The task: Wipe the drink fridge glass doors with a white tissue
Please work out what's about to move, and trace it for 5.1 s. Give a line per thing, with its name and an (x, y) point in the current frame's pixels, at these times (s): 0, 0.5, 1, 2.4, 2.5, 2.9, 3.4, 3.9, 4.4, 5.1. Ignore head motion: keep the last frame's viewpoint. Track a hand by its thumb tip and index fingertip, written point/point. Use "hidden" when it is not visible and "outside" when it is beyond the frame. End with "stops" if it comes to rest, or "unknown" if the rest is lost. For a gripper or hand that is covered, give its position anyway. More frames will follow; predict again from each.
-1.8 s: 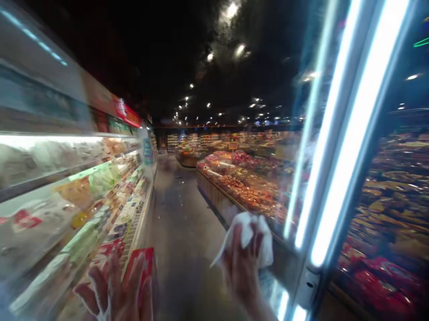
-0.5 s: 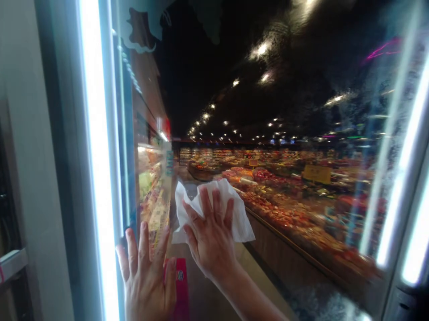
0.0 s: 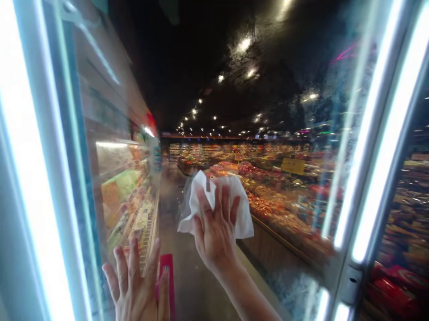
white tissue: (217, 203) (255, 181) (292, 174) (269, 226) (274, 245) (265, 252) (237, 248) (212, 240) (204, 239) (251, 278)
left hand: (158, 271)/(157, 245) (204, 226)/(213, 200) (245, 209)/(258, 185) (240, 237)/(247, 218) (239, 241)/(246, 223) (221, 251)/(226, 230) (188, 264)/(191, 242) (167, 275)/(169, 251) (159, 283)/(160, 258) (208, 291)/(220, 268)
right hand: (192, 222)/(188, 200) (240, 190)/(244, 164) (277, 181)/(278, 160) (257, 237)/(250, 221) (258, 246)/(252, 230) (248, 254)/(249, 237) (220, 255)/(218, 235) (195, 252)/(199, 232) (187, 253)/(189, 232) (238, 279)/(239, 261)

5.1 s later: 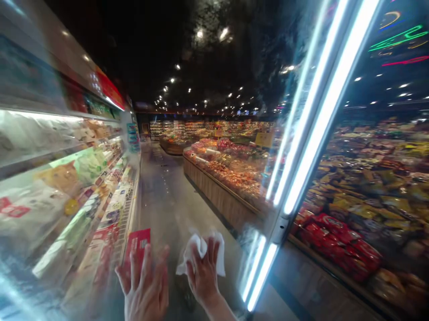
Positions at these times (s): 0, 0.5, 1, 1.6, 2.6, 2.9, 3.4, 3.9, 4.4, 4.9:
white tissue: (202, 253) (239, 250) (253, 245) (250, 195) (145, 205) (147, 199) (131, 214) (176, 199) (263, 152) (309, 124)
left hand: (159, 273)/(167, 254) (202, 262)/(207, 247) (218, 254)/(224, 240) (163, 248)/(167, 228) (66, 255)/(27, 228) (36, 267)/outside (61, 255)/(20, 234) (126, 229)/(112, 204) (196, 189)/(218, 157) (218, 167)/(246, 132)
right hand: (193, 254)/(191, 241) (235, 250)/(236, 237) (247, 243)/(256, 227) (231, 212)/(237, 190) (116, 219)/(104, 188) (106, 219)/(95, 188) (110, 226)/(97, 201) (163, 203)/(158, 178) (239, 160)/(257, 131) (273, 136)/(305, 107)

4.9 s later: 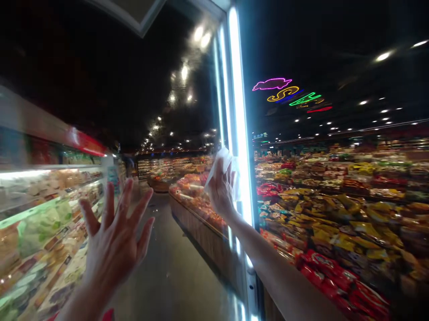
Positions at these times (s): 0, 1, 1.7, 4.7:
white tissue: (223, 173) (104, 180) outside (161, 271)
left hand: (148, 219)/(153, 191) outside outside outside
right hand: (204, 183)/(216, 161) (87, 184)/(83, 146) outside (136, 299)/(135, 270)

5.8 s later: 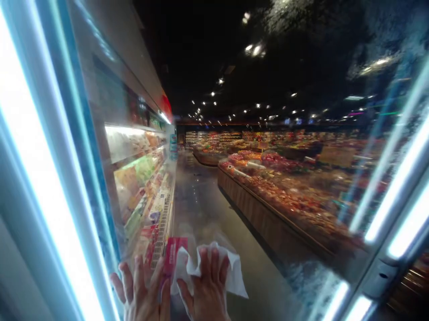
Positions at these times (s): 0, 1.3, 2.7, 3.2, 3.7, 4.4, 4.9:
white tissue: (209, 268) (206, 248) (326, 253) (339, 240) (308, 214) (269, 39) (197, 57)
left hand: (160, 278)/(160, 263) (151, 269)/(155, 257) (302, 296)/(323, 281) (296, 281)/(316, 266) unknown
right hand: (178, 271)/(183, 250) (185, 256)/(181, 236) (304, 263)/(320, 249) (313, 249)/(326, 232) (282, 226)/(280, 209) (206, 112)/(208, 67) (167, 89)/(166, 35)

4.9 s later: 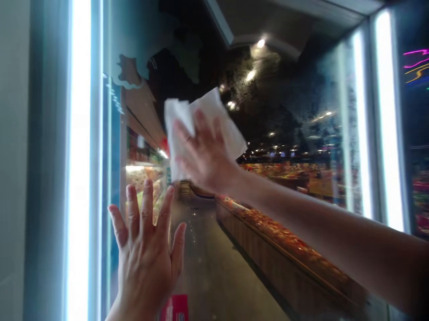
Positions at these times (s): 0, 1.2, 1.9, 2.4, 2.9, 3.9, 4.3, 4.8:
white tissue: (202, 133) (356, 123) (300, 138) (269, 109) (187, 116) (221, 188) (277, 179) (341, 186)
left hand: (178, 226)/(173, 190) (280, 191)/(286, 160) (257, 185)/(259, 154) (200, 209)/(203, 175) (159, 265)/(159, 227) (207, 264)/(212, 228) (263, 240)/(282, 206) (305, 229)/(323, 197)
right hand: (180, 151)/(181, 120) (325, 126)/(339, 103) (282, 148)/(277, 123) (232, 132)/(231, 104) (156, 156)/(147, 122) (212, 199)/(197, 171) (266, 188)/(262, 160) (320, 190)/(333, 162)

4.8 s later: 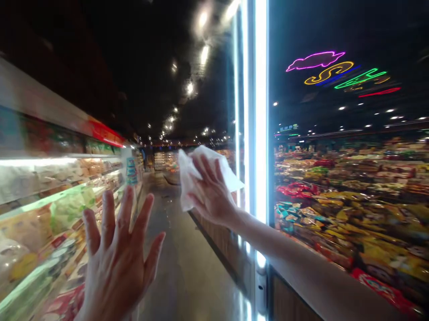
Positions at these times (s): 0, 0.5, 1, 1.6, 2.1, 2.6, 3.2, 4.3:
white tissue: (208, 177) (182, 236) (140, 236) (90, 310) outside outside (179, 276) (219, 257)
left hand: (154, 231)/(152, 197) (134, 266)/(135, 237) outside outside outside outside outside (134, 306)/(139, 278)
right hand: (195, 181)/(199, 151) (161, 257)/(161, 244) (111, 274)/(112, 243) outside/(54, 306) outside outside (157, 305)/(166, 275) (211, 261)/(209, 239)

